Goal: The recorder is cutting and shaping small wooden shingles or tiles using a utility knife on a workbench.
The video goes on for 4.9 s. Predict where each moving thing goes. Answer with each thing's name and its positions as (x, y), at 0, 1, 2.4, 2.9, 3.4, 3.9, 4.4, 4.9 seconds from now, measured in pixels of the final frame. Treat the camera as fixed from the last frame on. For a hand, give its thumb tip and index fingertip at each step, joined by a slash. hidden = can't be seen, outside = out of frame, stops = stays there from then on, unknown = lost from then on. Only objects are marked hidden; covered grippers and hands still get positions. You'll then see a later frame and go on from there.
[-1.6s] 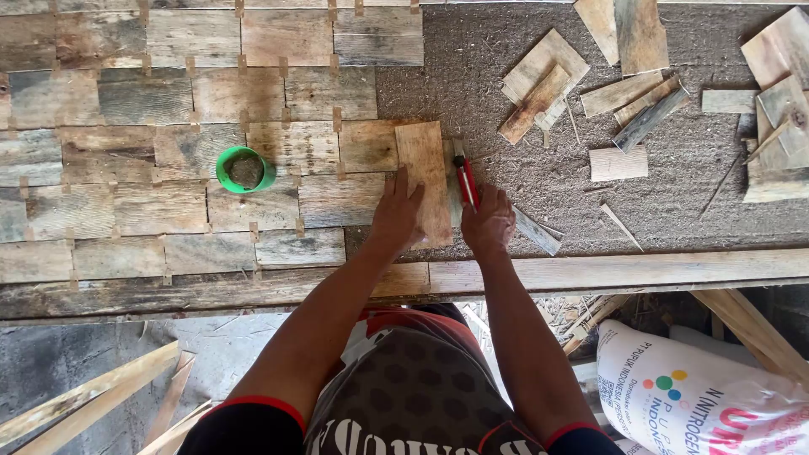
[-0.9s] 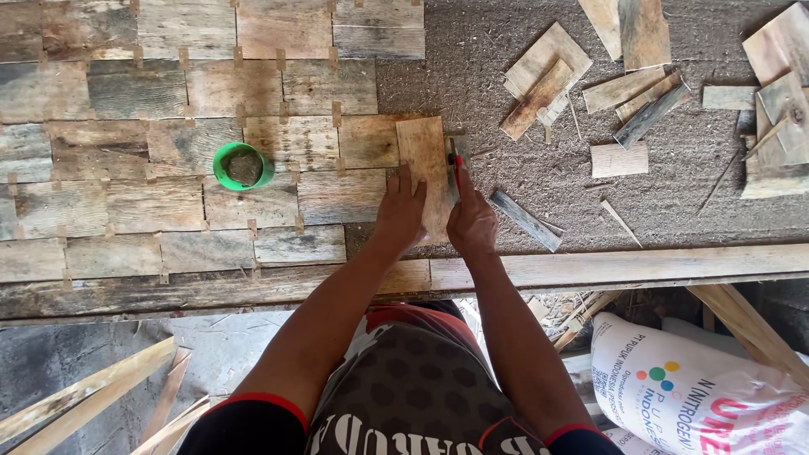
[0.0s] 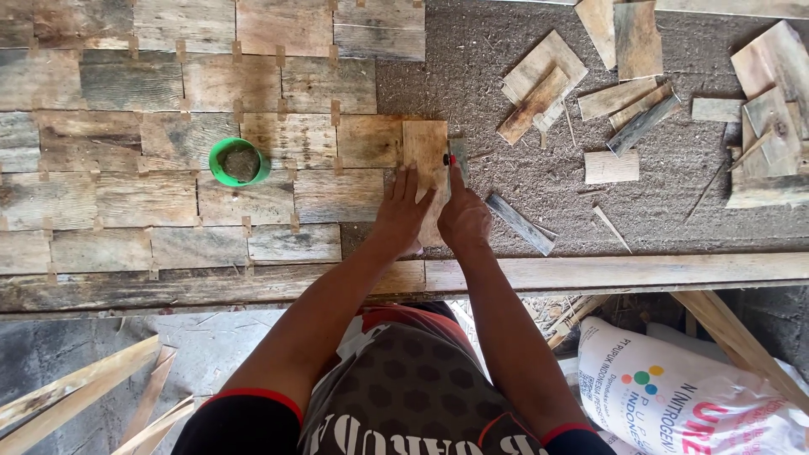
left hand: (417, 248)/(433, 184) (398, 205)/(417, 164) (413, 258)/(413, 178) (411, 250)/(416, 177) (410, 249)/(415, 178) (412, 249)/(414, 177) (392, 187)/(419, 168) (419, 221)/(425, 173)
right hand: (453, 212)/(461, 164) (456, 204)/(457, 163) (452, 202)/(454, 164) (455, 201)/(456, 164) (453, 201)/(453, 162) (457, 200)/(457, 164) stops

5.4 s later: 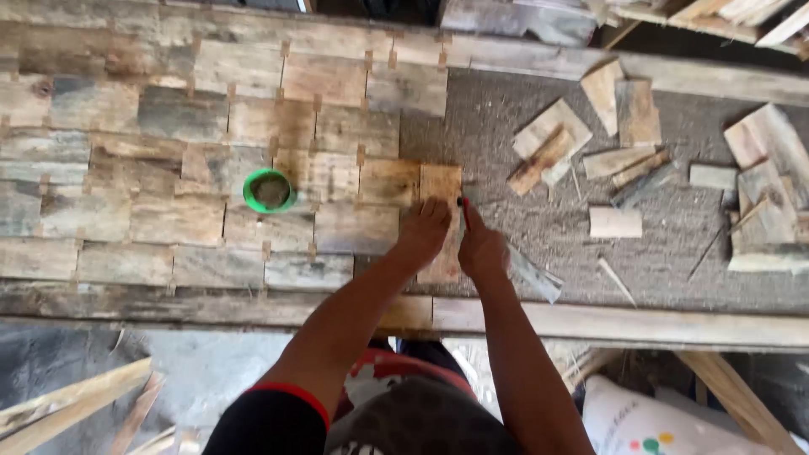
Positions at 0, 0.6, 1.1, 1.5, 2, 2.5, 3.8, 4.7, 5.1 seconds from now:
red utility knife: (465, 211) (465, 225) (466, 241) (467, 261) (467, 282) (468, 302) (462, 226) (469, 270) (466, 301)
left hand: (436, 234)/(444, 211) (439, 233)/(445, 214) (434, 240)/(443, 217) (430, 244)/(442, 217) (427, 249)/(441, 216) (427, 247)/(441, 216) (437, 242)/(446, 216) (436, 241)/(446, 215) (432, 250)/(446, 214)
right hand: (468, 234)/(469, 199) (466, 248)/(469, 222) (466, 267)/(469, 239) (465, 287)/(470, 258) (465, 310)/(471, 277) (466, 337)/(474, 303) (468, 251)/(471, 222) (471, 304)/(474, 267) (468, 341)/(473, 303)

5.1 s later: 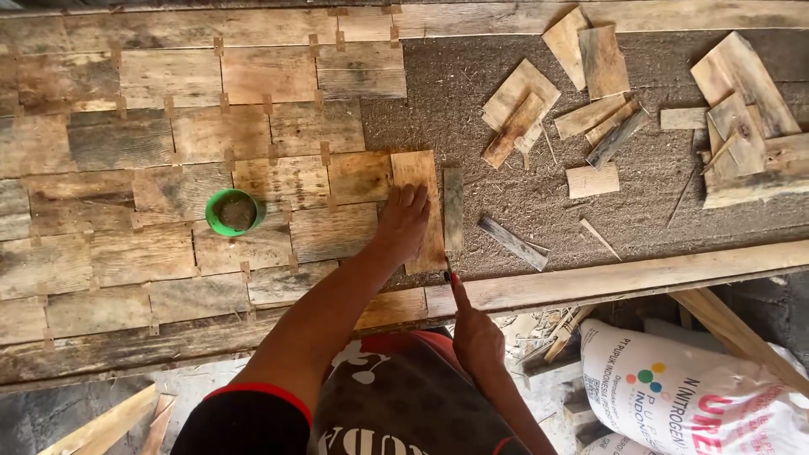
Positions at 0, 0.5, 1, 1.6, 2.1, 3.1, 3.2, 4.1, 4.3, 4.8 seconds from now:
red utility knife: (453, 281) (468, 256) (567, 208) (558, 232) stops
light tan rectangular wooden board: (418, 212) (415, 215) (418, 217) (414, 214) (515, 174) (562, 178) stops
dark mottled wood veneer tile: hidden hidden hidden (382, 230) (411, 217) (410, 223) (413, 224) (397, 187) (408, 150) (403, 121)
narrow greenish-gray veneer strip: (453, 210) (463, 217) (568, 204) (577, 217) stops
weathered blue-gray wood strip: (512, 243) (512, 243) (599, 250) (592, 247) stops
left hand: (413, 234)/(421, 195) (408, 242)/(420, 202) (417, 252)/(419, 210) (404, 267)/(393, 247) (386, 260)/(380, 244) (399, 260)/(394, 252) (405, 262)/(401, 253) (366, 212)/(358, 204) (354, 194)/(347, 177) (367, 176)/(351, 135)
right hand: (461, 319)/(461, 281) (477, 279)/(474, 251) (568, 249)/(584, 212) (431, 261)/(434, 247) (512, 219)/(518, 226) (431, 248)/(441, 234) (436, 249)/(445, 232) (432, 202)/(444, 176) (444, 162)/(459, 138) (436, 129)/(448, 104)

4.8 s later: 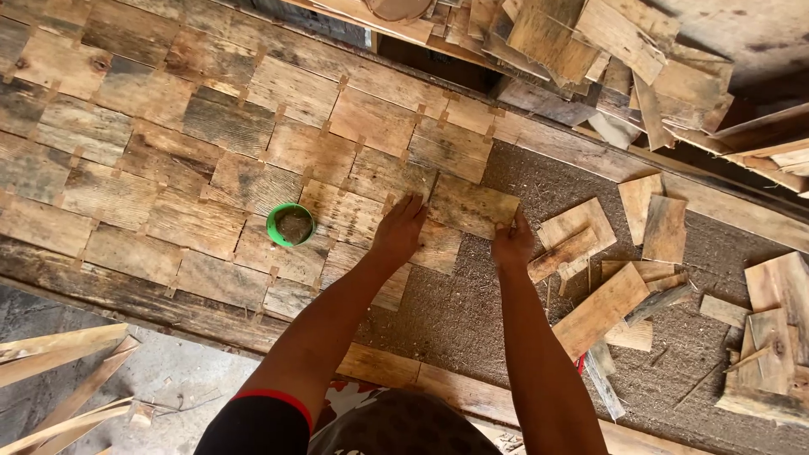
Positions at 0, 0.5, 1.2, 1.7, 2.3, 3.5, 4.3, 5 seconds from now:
left hand: (421, 241)/(424, 202) (418, 238)/(425, 210) (407, 223)/(423, 211) (407, 225)/(422, 214) (408, 230)/(423, 215) (403, 227)/(423, 217) (410, 219)/(435, 195) (429, 232)/(445, 193)
right hand: (499, 226)/(518, 208) (495, 226)/(510, 208) (493, 225)/(510, 208) (492, 226)/(510, 211) (489, 226)/(511, 212) (484, 231)/(504, 216) (472, 234)/(505, 215) (474, 217)/(485, 193)

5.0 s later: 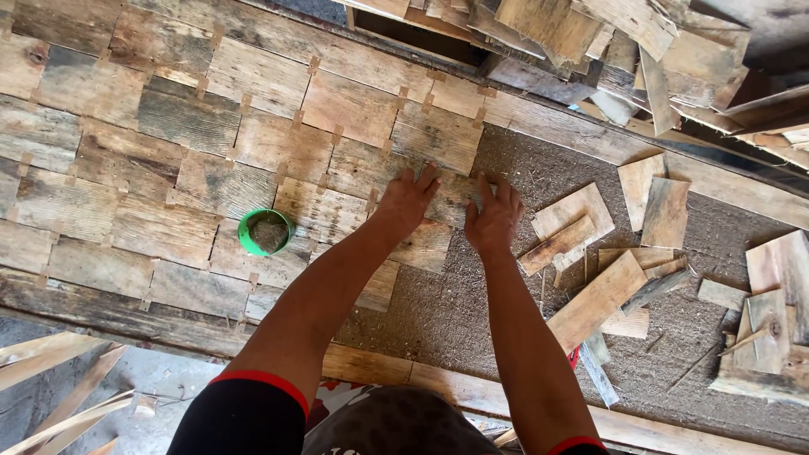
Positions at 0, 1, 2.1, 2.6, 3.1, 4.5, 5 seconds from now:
red utility knife: (574, 358) (574, 358) (574, 358) (574, 358) (574, 358) (599, 358) (607, 346)
dark mottled wood veneer tile: (455, 198) (452, 196) (457, 190) (458, 187) (462, 169) (461, 175) (452, 177)
left hand: (421, 220)/(437, 177) (408, 201)/(437, 175) (404, 220)/(417, 199) (435, 248)/(431, 210) (438, 203)/(442, 171) (454, 208)/(452, 179) (381, 370)/(380, 363)
right hand: (469, 204)/(481, 176) (463, 205)/(481, 172) (461, 206)/(504, 185) (461, 202)/(504, 180) (459, 186)/(503, 162) (573, 344)/(589, 338) (590, 336)/(603, 336)

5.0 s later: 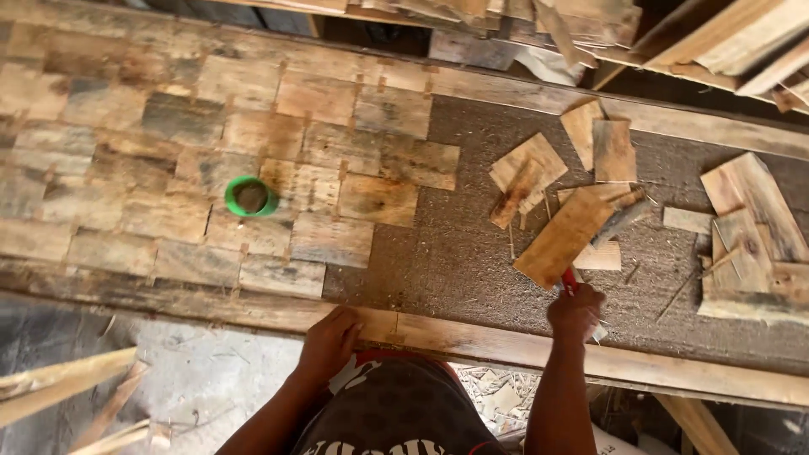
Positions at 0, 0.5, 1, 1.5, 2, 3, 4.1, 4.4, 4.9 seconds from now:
red utility knife: (569, 281) (589, 270) (483, 261) (464, 244) (461, 241) (460, 235) (466, 372) (444, 359) (397, 324)
brown paper tape roll: outside outside outside outside outside (282, 2) (345, 235) (349, 235) (332, 242)
left hand: (359, 325)/(358, 321) (301, 385)/(313, 394) (259, 314)/(268, 317) (262, 88)/(257, 75) outside (284, 48)/(282, 13) (351, 259)/(354, 240) (352, 265)/(356, 257) (316, 236)/(313, 231)
right hand: (565, 291)/(578, 290) (579, 268)/(591, 285) (483, 259)/(490, 260) (469, 258)/(492, 245) (466, 263)/(484, 256) (464, 263)/(478, 261) (469, 379)/(465, 382) (447, 358)/(444, 350) (414, 322)/(409, 317)

